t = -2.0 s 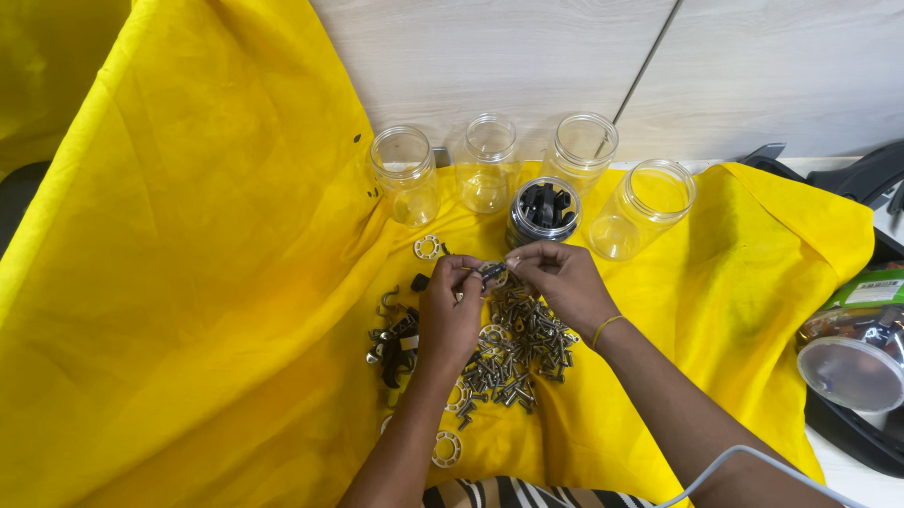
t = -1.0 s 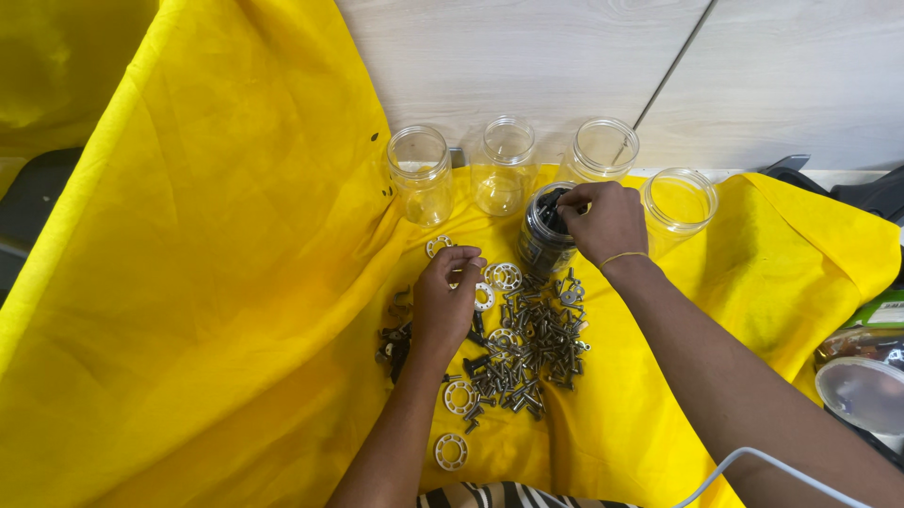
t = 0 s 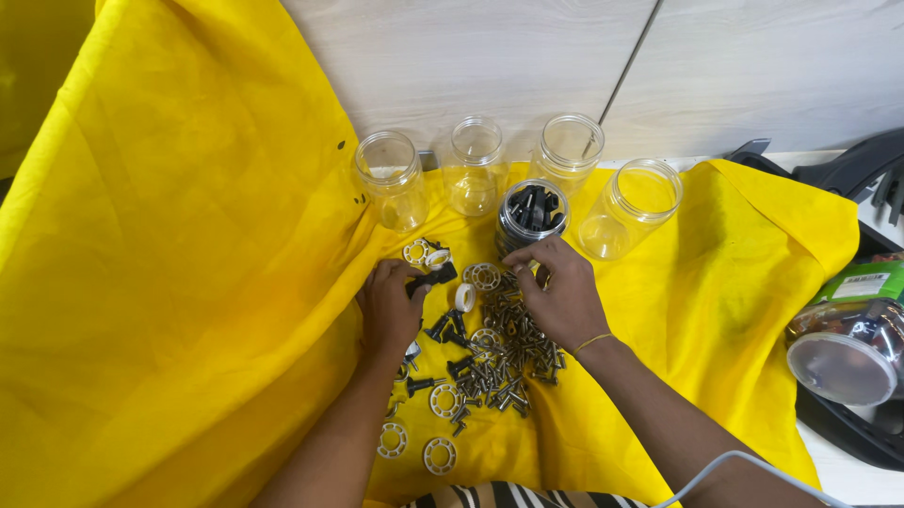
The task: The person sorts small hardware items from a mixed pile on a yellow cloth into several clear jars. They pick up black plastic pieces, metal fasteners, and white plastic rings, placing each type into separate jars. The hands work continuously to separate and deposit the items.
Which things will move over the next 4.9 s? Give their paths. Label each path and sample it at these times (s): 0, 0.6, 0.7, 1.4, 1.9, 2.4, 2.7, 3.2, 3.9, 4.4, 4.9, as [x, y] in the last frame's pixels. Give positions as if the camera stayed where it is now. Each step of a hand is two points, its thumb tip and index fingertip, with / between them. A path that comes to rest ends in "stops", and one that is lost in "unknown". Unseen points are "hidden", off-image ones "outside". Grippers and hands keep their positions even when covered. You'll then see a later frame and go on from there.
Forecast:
long black plastic lever: [432, 277] [507, 250] [521, 229] [648, 171] [670, 185] [652, 221] [640, 243] [640, 243] [640, 243] hidden hidden
black plastic piece: hidden hidden hidden hidden hidden [423, 316] [461, 307] [538, 289] [667, 217] hidden hidden
black plastic piece: [439, 327] [439, 327] [439, 327] [439, 327] [439, 327] [439, 327] [439, 327] [439, 327] [439, 327] [439, 327] [470, 300]
left hand: [427, 288]/[418, 273] [502, 252]/[500, 241] [512, 238]/[510, 223] [552, 213]/[548, 197] [451, 239]/[448, 233] [418, 325]/[416, 309] [426, 325]/[430, 316] [553, 305]/[554, 275] [544, 287]/[527, 251] [435, 269]/[432, 256] [474, 307]/[462, 294]
right hand: [519, 270]/[511, 261] [517, 242]/[525, 209] [529, 225]/[539, 193] [651, 172]/[679, 148] [683, 190]/[697, 156] [635, 244]/[634, 227] [605, 278]/[599, 258] [562, 304]/[561, 278] [674, 221]/[691, 213] [662, 188]/[677, 184] [594, 251]/[601, 239]

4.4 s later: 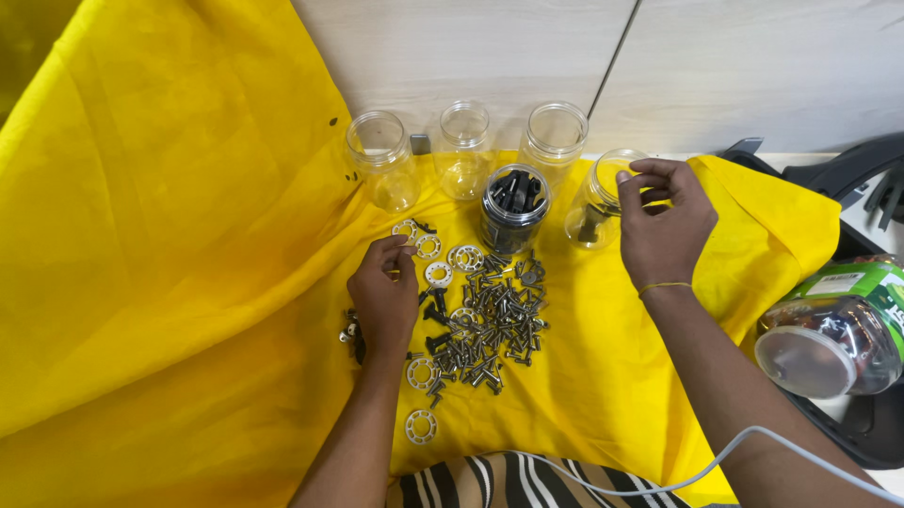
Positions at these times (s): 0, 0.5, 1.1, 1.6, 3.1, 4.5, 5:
black plastic piece: [431, 296] [444, 289] [529, 254] [650, 172] hidden hidden hidden
black plastic piece: hidden hidden [429, 317] hidden hidden [525, 264] [629, 170]
left hand: [405, 255]/[403, 242] [449, 295]/[437, 283] [531, 273]/[531, 248] [507, 262]/[496, 271] [421, 315]/[426, 299] [544, 258]/[526, 232] [521, 247]/[496, 211]
right hand: [622, 176]/[636, 172] [557, 237]/[565, 226] [533, 262]/[533, 240] [653, 178]/[671, 164] [534, 269]/[535, 250] [543, 251]/[535, 246] [629, 178]/[627, 166]

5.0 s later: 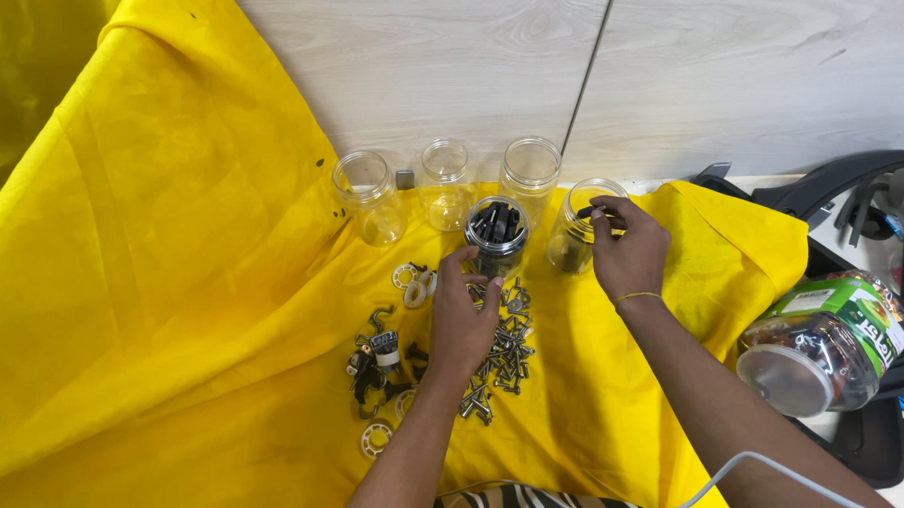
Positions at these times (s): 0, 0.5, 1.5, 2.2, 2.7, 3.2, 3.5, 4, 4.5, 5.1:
black plastic piece: [417, 353] [418, 347] [420, 335] [571, 232] [593, 198] hidden hidden hidden hidden hidden
black plastic piece: hidden hidden hidden hidden hidden hidden [428, 382] [429, 372] [495, 326] [608, 222]
left hand: [498, 283]/[473, 250] [444, 291]/[441, 278] [426, 334]/[422, 327] [461, 350]/[447, 327] [439, 345]/[430, 329] [428, 333]/[421, 320] [395, 334]/[403, 320] [428, 379]/[425, 365] [499, 336]/[491, 317] [409, 321]/[407, 311]
right hand: [596, 215]/[594, 205] [578, 241]/[578, 236] [502, 325]/[503, 307] [587, 231]/[581, 224] [607, 200]/[604, 193] [620, 208]/[618, 201] [594, 258]/[591, 251] [555, 316]/[551, 310] [509, 320]/[499, 307] [616, 222]/[624, 203]

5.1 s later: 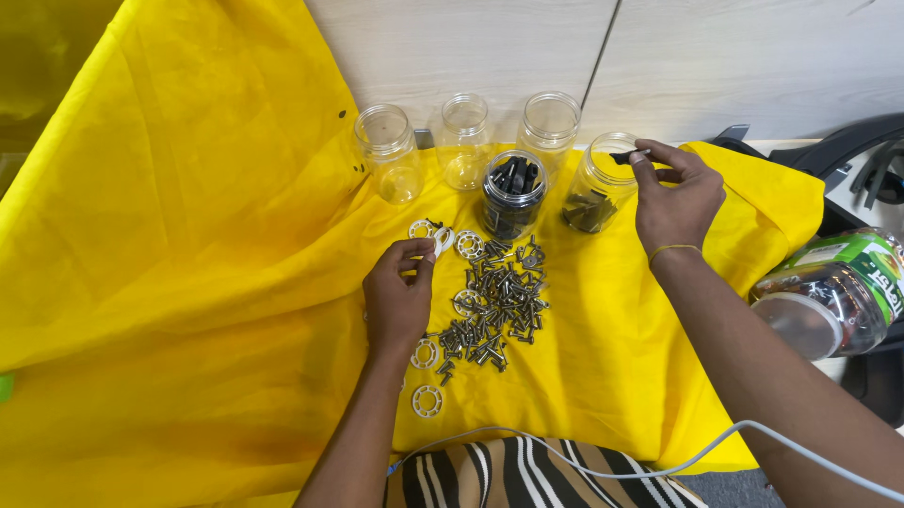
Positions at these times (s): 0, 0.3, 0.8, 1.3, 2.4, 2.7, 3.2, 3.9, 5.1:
black T-shaped plastic piece: [419, 335] [419, 335] [447, 314] [477, 292] hidden hidden hidden hidden hidden
black plastic piece: hidden hidden hidden [399, 314] [399, 314] [426, 296] [477, 261] [552, 210] hidden
left hand: [432, 255]/[429, 247] [382, 271]/[380, 263] [420, 330]/[424, 320] [476, 304]/[471, 286] [388, 280]/[387, 272] [410, 286]/[400, 283] [401, 269]/[395, 265] [482, 256]/[469, 238] [390, 314]/[381, 313]
right hand: [634, 160]/[643, 141] [641, 177]/[643, 167] [525, 286]/[524, 281] [498, 300]/[506, 276] [610, 197]/[614, 186] [582, 223]/[582, 213] [577, 220]/[577, 211] [571, 212]/[570, 204] [568, 234]/[570, 228]

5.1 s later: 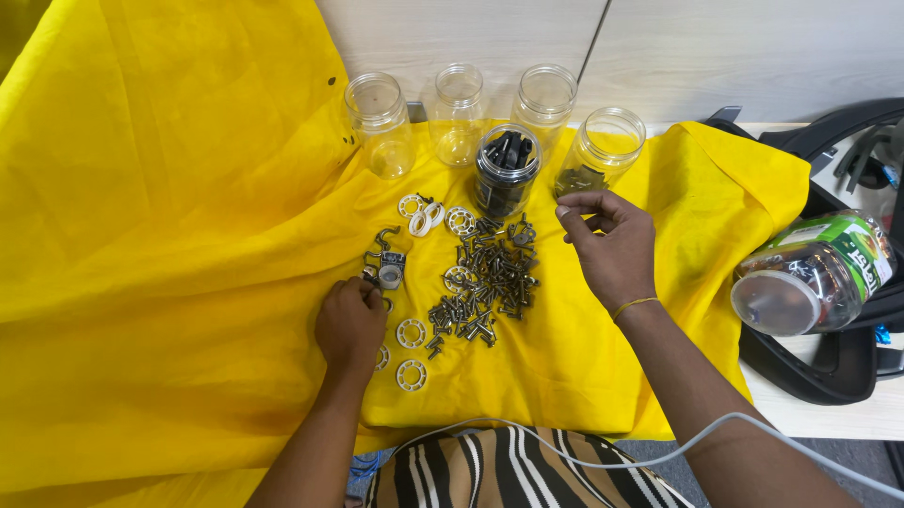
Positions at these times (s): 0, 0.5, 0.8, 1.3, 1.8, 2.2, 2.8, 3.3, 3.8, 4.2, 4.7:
flat curved black plastic plate: hidden [488, 247] [622, 134] [584, 178] [584, 178] hidden hidden hidden hidden hidden hidden
small black plastic piece: hidden [367, 281] [367, 281] [367, 281] [369, 282] [432, 251] [562, 197] hidden hidden hidden hidden
white cylindrical cap: [390, 277] [390, 277] [390, 277] [390, 277] [390, 277] [390, 277] [390, 277] [390, 277] [390, 277] [382, 279] [469, 277]
left hand: [376, 293]/[366, 291] [468, 241]/[469, 233] [450, 226]/[450, 223] [357, 276]/[351, 269] [377, 291]/[345, 262] [443, 260]/[429, 240] [516, 249]/[475, 224] [406, 263]/[391, 256] [373, 294]/[367, 277] [389, 288]/[377, 270] [479, 299]/[461, 266]
right hand: [561, 211]/[562, 206] [503, 246]/[500, 232] [626, 143]/[636, 141] [628, 162]/[627, 161] [621, 182]/[620, 182] [539, 229]/[535, 226] [583, 211]/[581, 201] [643, 146]/[644, 145] [548, 257]/[544, 257] [516, 268]/[518, 269] [475, 269]/[469, 268]

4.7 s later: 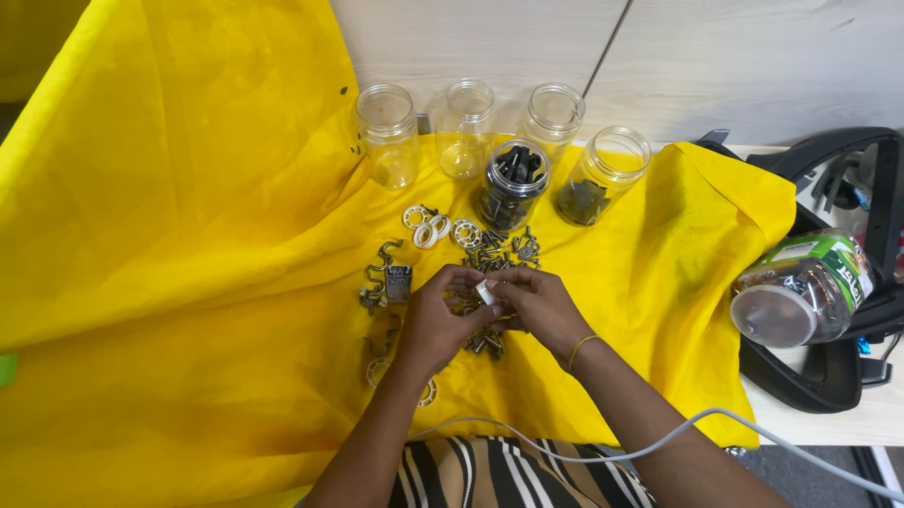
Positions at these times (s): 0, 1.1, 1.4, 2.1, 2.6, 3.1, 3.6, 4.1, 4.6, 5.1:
white cylindrical cap: [486, 292] [498, 298] [498, 298] [498, 298] [496, 289] [501, 291] [517, 264] [522, 258] [638, 152] hidden
small black and white printed block: [398, 284] [504, 260] [584, 212] [597, 190] [597, 190] [597, 190] [597, 190] [597, 190] hidden hidden
left hand: [497, 314]/[477, 281] [492, 257]/[495, 246] [513, 249]/[517, 223] [452, 249]/[460, 238] [450, 286]/[455, 270] [468, 294]/[459, 279] [466, 261]/[455, 253] [495, 258]/[493, 253] [503, 225]/[499, 225] [459, 229]/[453, 223]
right hand: [493, 284]/[485, 283] [520, 269]/[506, 267] [584, 216]/[581, 204] [629, 185]/[625, 180] [492, 305]/[495, 274] [503, 310]/[501, 284] [505, 280]/[509, 257] [509, 276]/[510, 246] [613, 166]/[628, 145] [585, 171]/[586, 173]

